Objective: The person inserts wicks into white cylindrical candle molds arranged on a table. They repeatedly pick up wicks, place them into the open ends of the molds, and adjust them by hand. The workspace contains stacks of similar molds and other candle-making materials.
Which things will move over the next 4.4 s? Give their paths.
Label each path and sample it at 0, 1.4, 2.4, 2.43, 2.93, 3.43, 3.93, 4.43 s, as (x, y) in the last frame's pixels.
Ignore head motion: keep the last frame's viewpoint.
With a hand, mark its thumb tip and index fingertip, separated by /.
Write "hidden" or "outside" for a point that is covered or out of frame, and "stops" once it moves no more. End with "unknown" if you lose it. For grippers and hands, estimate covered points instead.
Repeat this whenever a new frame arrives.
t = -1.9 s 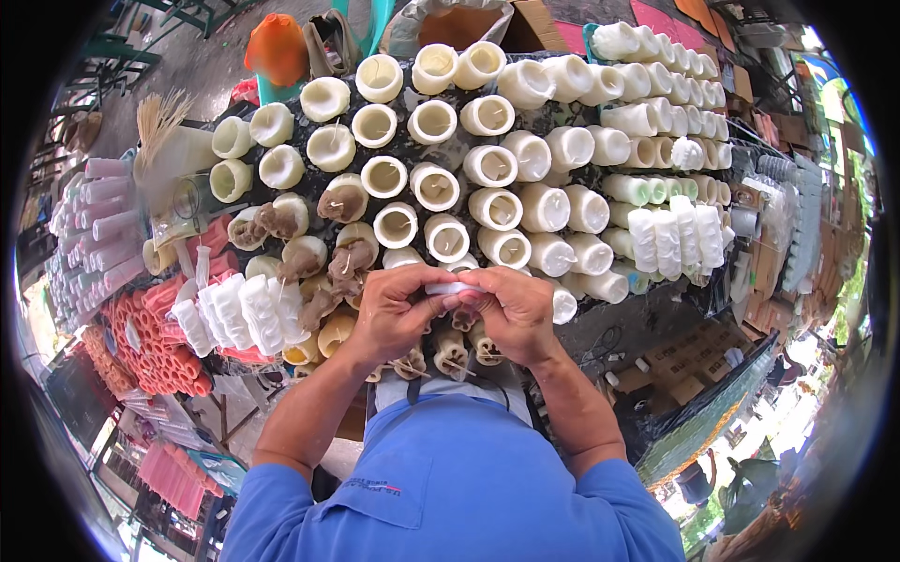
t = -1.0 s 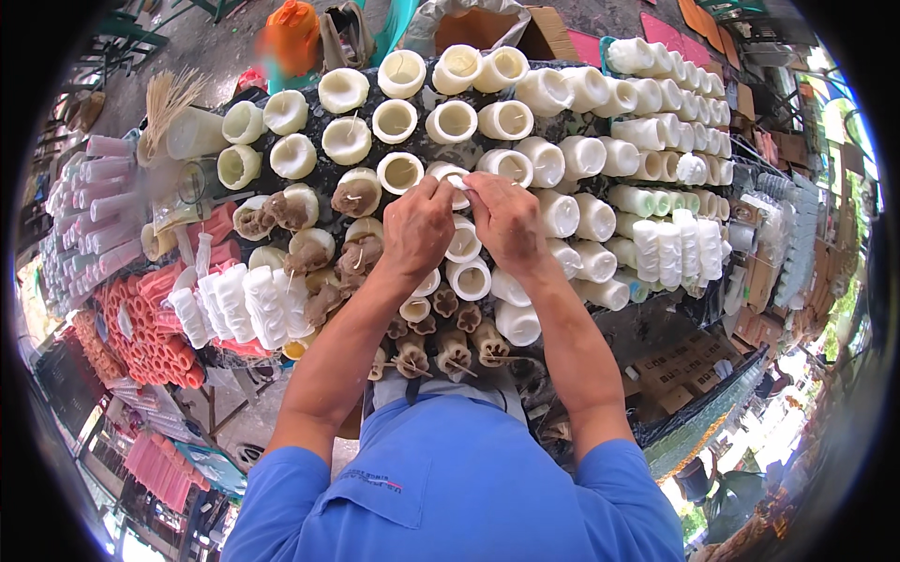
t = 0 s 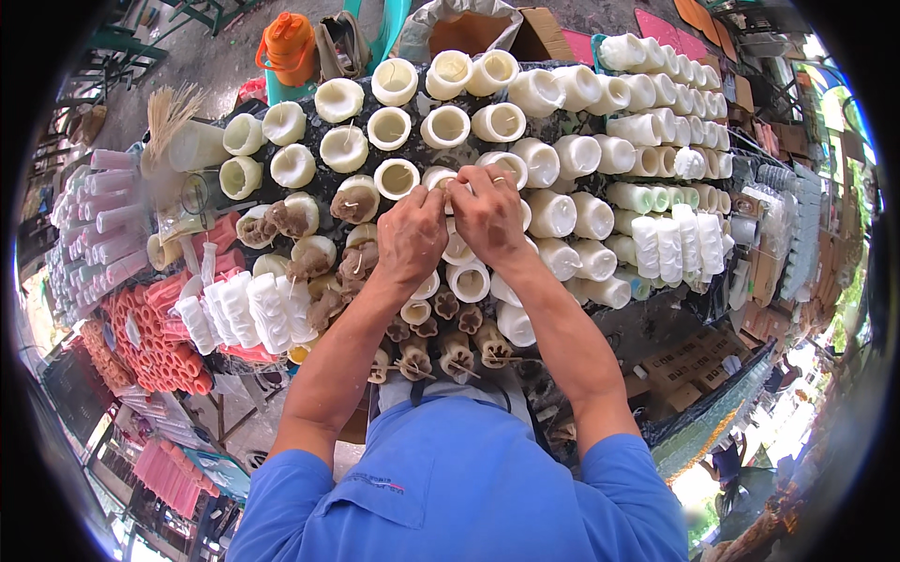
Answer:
left hand: (441, 205)/(439, 197) (435, 179)/(429, 180) (455, 212)/(450, 189) (461, 223)/(457, 197) (437, 251)/(439, 225) (424, 252)/(420, 214) (437, 206)/(438, 181) (443, 208)/(447, 195)
right hand: (457, 193)/(456, 185) (460, 208)/(466, 200) (486, 218)/(486, 191) (486, 220)/(487, 192) (492, 228)/(491, 210) (469, 227)/(465, 202) (468, 217)/(473, 202) (469, 216)/(468, 196)

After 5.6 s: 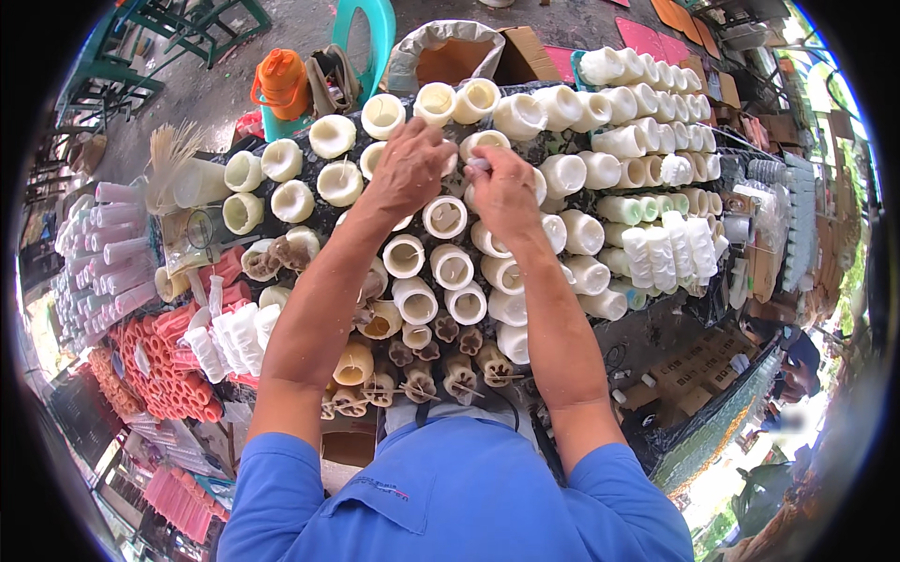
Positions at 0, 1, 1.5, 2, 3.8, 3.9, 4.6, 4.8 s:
flat white wax strip: hidden hidden hidden (553, 310) (474, 457) (470, 459) (467, 381) (494, 326)
left hand: (436, 162)/(447, 154) (429, 147)/(430, 145) (417, 222)/(407, 207) (464, 352)/(459, 338) (465, 459)/(464, 440) (462, 461)/(460, 443) (471, 394)/(465, 367) (483, 349)/(478, 323)
right hand: (469, 169)/(473, 154) (458, 168)/(462, 137) (584, 352)/(586, 346) (554, 317)/(569, 305) (487, 468)/(484, 460) (484, 467)/(479, 463) (489, 383)/(472, 376) (501, 337)/(489, 306)

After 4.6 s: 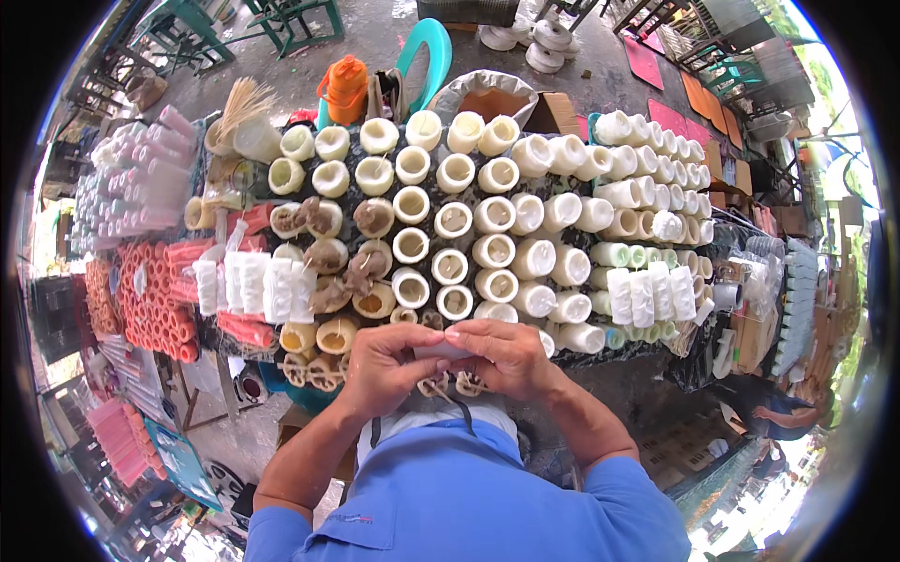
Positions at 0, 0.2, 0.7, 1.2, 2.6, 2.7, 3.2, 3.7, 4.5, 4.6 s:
flat white wax strip: (440, 351) (475, 309) (516, 199) (468, 163) hidden hidden hidden hidden hidden hidden
left hand: (441, 367)/(441, 339) (461, 326)/(462, 301) (462, 191)/(457, 179) (447, 189)/(445, 191) (439, 193)/(443, 172) (440, 210)/(444, 189) (409, 335)/(406, 318) (399, 364)/(396, 347) (403, 381)/(402, 366) (403, 382)/(402, 367)
right hand: (459, 361)/(446, 339) (479, 321)/(474, 290) (526, 213)/(526, 195) (481, 165)/(474, 151) (536, 378)/(542, 364) (541, 388)/(547, 376) (537, 352)/(550, 339) (535, 350)/(546, 329) (532, 345)/(546, 331) (530, 344)/(543, 331)

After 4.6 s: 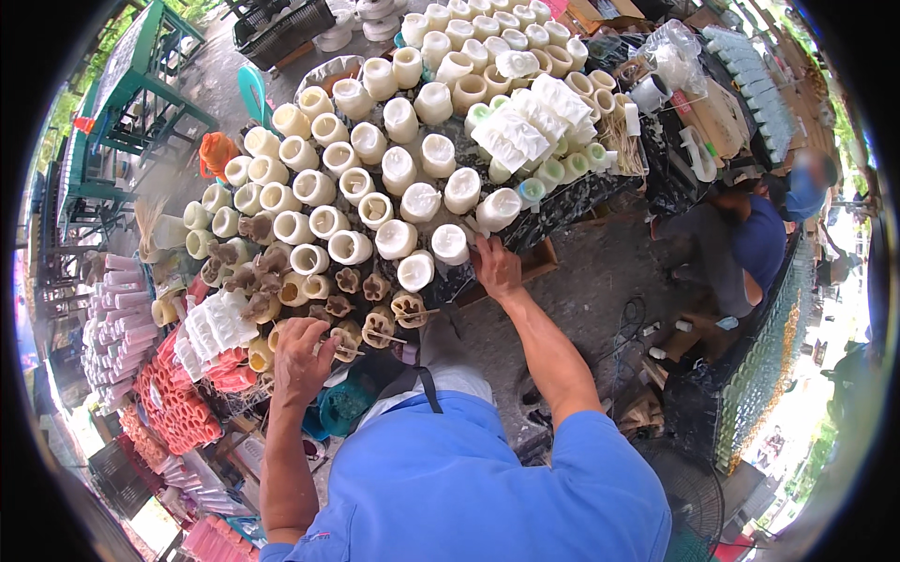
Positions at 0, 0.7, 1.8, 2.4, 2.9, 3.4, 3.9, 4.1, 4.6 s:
handful of white wax chunks: hidden hidden (370, 207) (350, 149) (300, 149) (316, 146) (332, 144) (315, 144) (303, 155)
left hand: (335, 341)/(325, 327) (339, 353)/(329, 340) (316, 178)/(310, 171) (298, 163)/(297, 160) (294, 161)/(293, 153) (294, 160)/(294, 157) (295, 152)/(290, 151) (292, 163)/(293, 160) (295, 163)/(295, 158)
right hand: (475, 255)/(477, 235) (476, 252)/(478, 229) (369, 183)/(356, 190) (348, 137)/(346, 146) (309, 154)/(296, 145) (310, 165)/(301, 152) (328, 143)/(326, 141) (318, 150)/(311, 139) (312, 158)/(301, 148)

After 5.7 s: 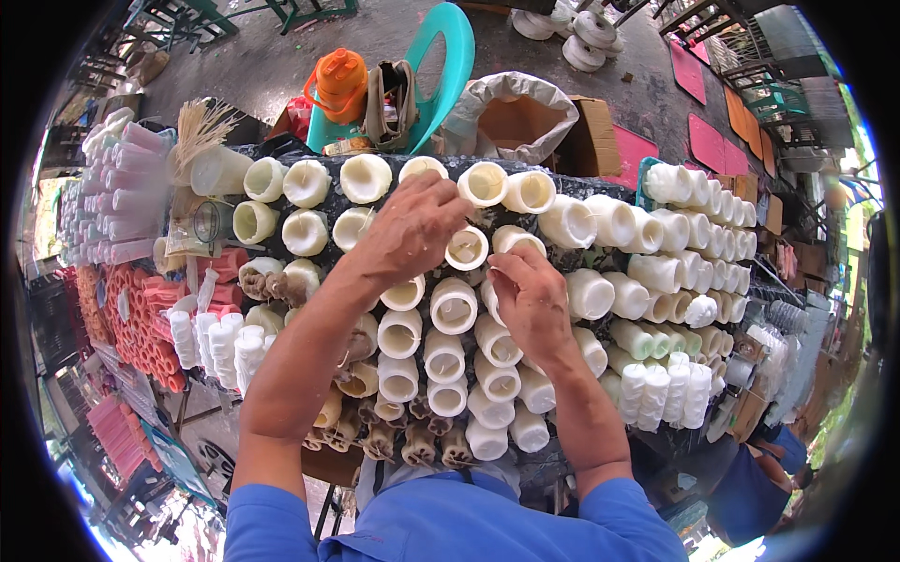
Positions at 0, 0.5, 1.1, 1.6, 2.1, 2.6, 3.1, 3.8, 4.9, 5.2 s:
rectangular white wax slab: hidden hidden hidden (729, 400) (703, 375) (747, 401) (580, 242) (514, 192) hidden hidden
left hand: (457, 226)/(463, 216) (490, 182)/(492, 180) (468, 173)/(471, 170) (430, 159)/(434, 152) (398, 175)/(398, 166) (424, 214)/(430, 196) (479, 189)/(482, 181) (477, 173)/(477, 173) stops
right hand: (493, 275)/(492, 263) (517, 262)/(524, 244) (513, 248)/(522, 223) (697, 441)/(698, 439) (696, 376)/(709, 376) (747, 411)/(759, 394) (596, 251)/(607, 223) (505, 202)/(525, 184) (480, 200)/(498, 184) (472, 190)/(491, 178)

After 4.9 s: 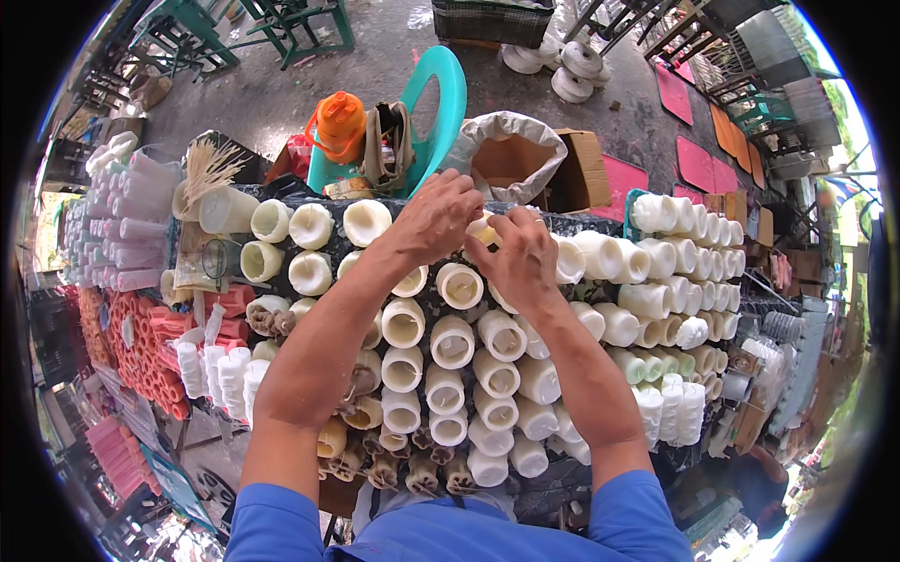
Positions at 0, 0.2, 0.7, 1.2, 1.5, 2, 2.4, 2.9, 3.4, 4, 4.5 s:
rectangular white wax slab: hidden hidden hidden hidden hidden hidden hidden (508, 457) hidden hidden (653, 403)
left hand: (472, 216)/(473, 212) (470, 211)/(471, 207) (471, 211)/(472, 203) (465, 215)/(471, 206) (465, 210)/(473, 198) (456, 209)/(471, 198) (431, 224)/(439, 198) (396, 409)/(394, 389) (372, 508)/(371, 497) (410, 520)/(412, 510) (491, 533)/(499, 521)
right hand: (475, 237)/(491, 221) (467, 228)/(485, 216) (486, 240)/(487, 222) (487, 243)/(495, 239) (480, 253)/(489, 238) (489, 255)/(496, 245) (514, 331)/(524, 309) (497, 464)/(510, 448) (449, 535)/(458, 527) (579, 487)/(587, 478) (644, 415)/(663, 405)

